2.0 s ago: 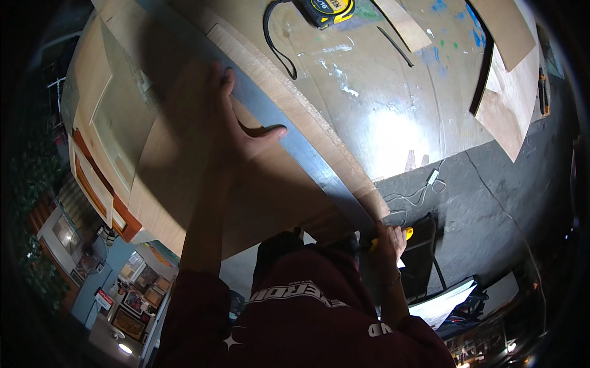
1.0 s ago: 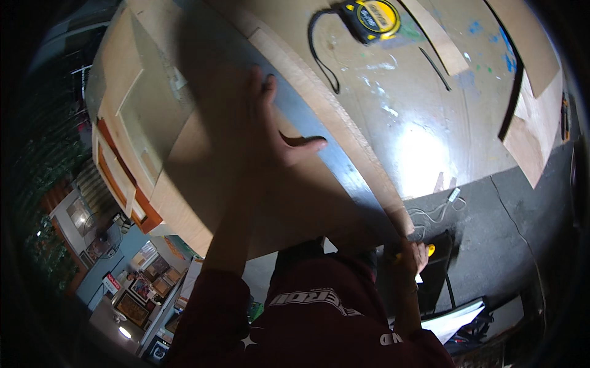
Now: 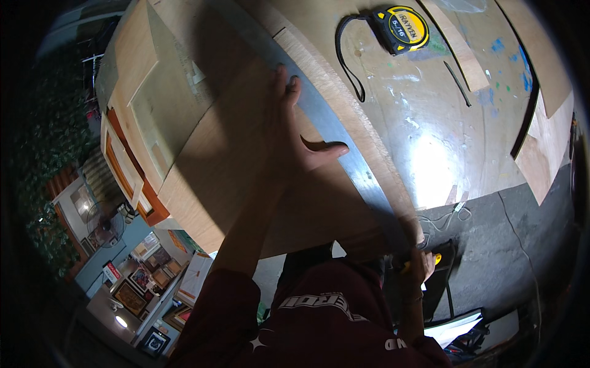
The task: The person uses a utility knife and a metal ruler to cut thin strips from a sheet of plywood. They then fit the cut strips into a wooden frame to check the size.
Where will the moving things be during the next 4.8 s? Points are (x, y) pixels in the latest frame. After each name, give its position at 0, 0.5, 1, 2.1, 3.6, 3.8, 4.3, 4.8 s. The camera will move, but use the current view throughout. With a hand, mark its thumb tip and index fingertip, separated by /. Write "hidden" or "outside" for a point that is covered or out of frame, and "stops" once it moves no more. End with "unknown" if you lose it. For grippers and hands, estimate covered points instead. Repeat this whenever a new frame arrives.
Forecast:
long metal ruler: (344, 149) (337, 149) (338, 149) (345, 148) (327, 88) (326, 83) (334, 90) (325, 81)
yellow utility knife: (425, 262) (421, 263) (423, 263) (429, 260) (309, 42) (311, 44) (316, 51) (386, 161)
left hand: (339, 146)/(299, 81) (337, 145)/(300, 81) (338, 143)/(299, 80) (343, 146)/(298, 79) (371, 168)/(327, 101) (374, 171)/(330, 102) (369, 163)/(328, 100) (368, 137)/(322, 90)
right hand: (399, 259)/(410, 246) (397, 260)/(406, 250) (390, 259)/(407, 249) (397, 254)/(409, 253) (313, 54)/(312, 36) (322, 52)/(310, 37) (308, 62)/(311, 48) (379, 172)/(385, 149)

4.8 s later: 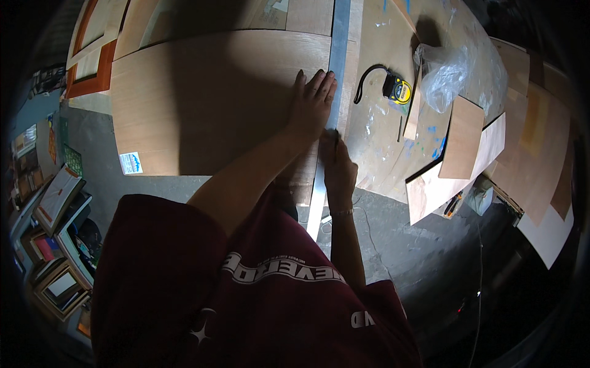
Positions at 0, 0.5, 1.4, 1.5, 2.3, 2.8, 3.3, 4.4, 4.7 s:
long metal ruler: (336, 78) (337, 78) (340, 79) (340, 79) (336, 79) (337, 79) (337, 81) (333, 86) (351, 88)
yellow utility knife: (336, 143) (332, 193) (350, 52) (351, 50) (335, 150) (333, 187) (349, 50) (330, 190) (341, 193)
left hand: (330, 123)/(333, 81) (328, 136)/(333, 85) (323, 141)/(331, 87) (324, 142)/(332, 88) (326, 125)/(331, 83) (325, 136)/(333, 83) (322, 141)/(328, 92) (323, 137)/(325, 77) (349, 122)/(339, 75)
right hand: (330, 146)/(338, 136) (328, 206)/(334, 194) (346, 56)/(350, 45) (347, 55)/(350, 45) (330, 153)/(336, 141) (335, 196)/(341, 178) (350, 57)/(349, 43) (322, 205)/(336, 189) (330, 192)/(343, 187)

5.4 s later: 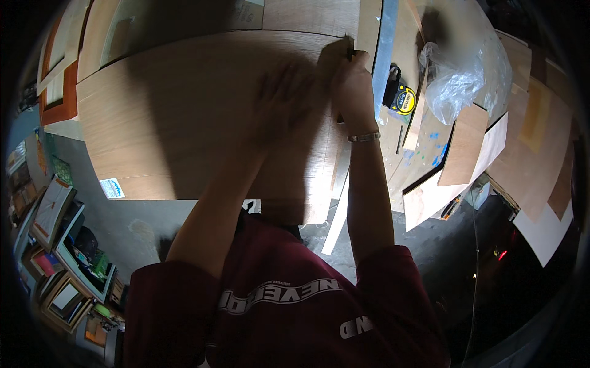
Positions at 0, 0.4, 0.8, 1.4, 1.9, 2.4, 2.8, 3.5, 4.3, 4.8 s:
yellow utility knife: (351, 57) (348, 56) (341, 51) (337, 62) (323, 170) (318, 214) (348, 58) (340, 50) (341, 51) (331, 105)
right hand: (343, 60)/(353, 58) (336, 60)/(354, 58) (341, 57)/(349, 58) (335, 66)/(345, 70) (321, 170)/(330, 166) (317, 215)/(322, 215) (345, 56)/(352, 59) (340, 55)/(346, 57) (340, 57)/(347, 53) (331, 102)/(339, 101)

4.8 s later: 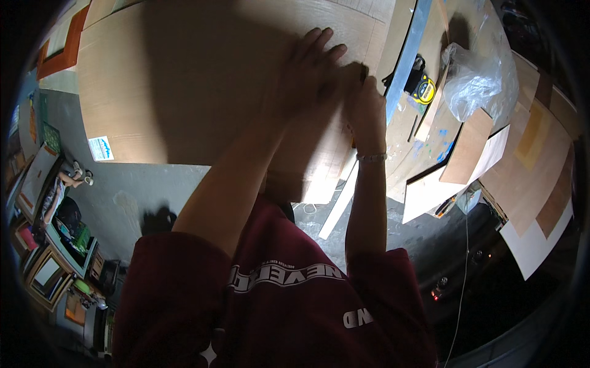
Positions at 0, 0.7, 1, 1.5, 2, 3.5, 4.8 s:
yellow utility knife: (364, 79) (326, 184) (350, 191) (376, 136) (305, 76) (316, 74) (316, 74)
thin cut plywood strip: hidden (361, 106) (361, 106) (374, 99) (147, 78) hidden hidden
left hand: (337, 79)/(344, 48) (337, 72)/(342, 40) (337, 73)/(344, 44) (335, 76)/(339, 48) (128, 92)/(139, 82) unknown
right hand: (355, 80)/(362, 82) (320, 188)/(324, 190) (341, 187)/(346, 193) (358, 132)/(370, 131) (297, 82)/(309, 65) outside (121, 3)/outside

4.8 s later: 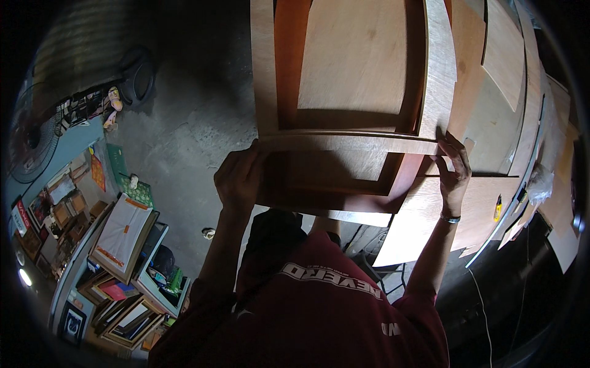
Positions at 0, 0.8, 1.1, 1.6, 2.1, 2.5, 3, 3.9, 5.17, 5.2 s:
long metal ruler: (525, 180) (525, 180) (525, 180) (525, 180) (525, 180) (525, 180) (525, 180) (525, 180) (502, 189) (502, 189)
yellow utility knife: (498, 209) (498, 209) (498, 209) (498, 209) (498, 209) (498, 209) (498, 209) (498, 209) (468, 261) (467, 262)
thin cut plywood strip: (348, 144) (358, 139) (362, 140) (359, 141) (358, 138) (367, 158) (423, 266) (457, 145) (475, 166) (475, 166)
left hand: (262, 152)/(257, 145) (258, 150)/(263, 144) (253, 149)/(258, 144) (257, 149)/(258, 146) (264, 145)/(265, 139) (264, 145)/(262, 141) (406, 270)/(420, 253) (442, 153)/(433, 135) (408, 217)/(403, 210) (424, 216)/(423, 205)
right hand: (434, 156)/(438, 141) (431, 156)/(434, 139) (435, 151)/(432, 141) (431, 149)/(433, 137) (430, 146)/(434, 135) (438, 166)/(444, 157) (413, 277)/(422, 281) (437, 274)/(438, 272) (461, 258)/(466, 254) (460, 260)/(465, 257)

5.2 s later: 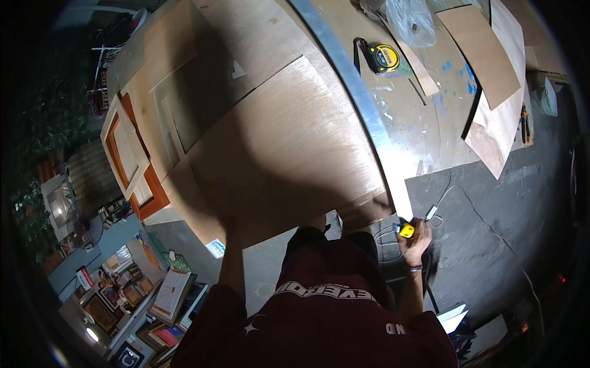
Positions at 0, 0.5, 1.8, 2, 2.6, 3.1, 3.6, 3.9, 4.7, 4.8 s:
long metal ruler: (356, 87) (324, 110) (319, 111) stops
yellow utility knife: (405, 230) (384, 239) (381, 237) stops
left hand: (236, 197)/(220, 188) (324, 129)/(316, 85) (333, 134)/(310, 88) (333, 135)/(310, 89) (334, 133)/(311, 90) (331, 132)/(311, 90) (322, 131)/(310, 90) (322, 131)/(310, 90) (329, 134)/(309, 91) (329, 134)/(309, 91)
right hand: (396, 231)/(412, 222) (380, 241)/(394, 230) (374, 238)/(388, 223) (378, 239)/(388, 223) (383, 236)/(387, 223) (380, 238)/(387, 223) (379, 236)/(385, 222) (378, 235)/(384, 222) (380, 233)/(386, 220) (382, 232)/(386, 221)

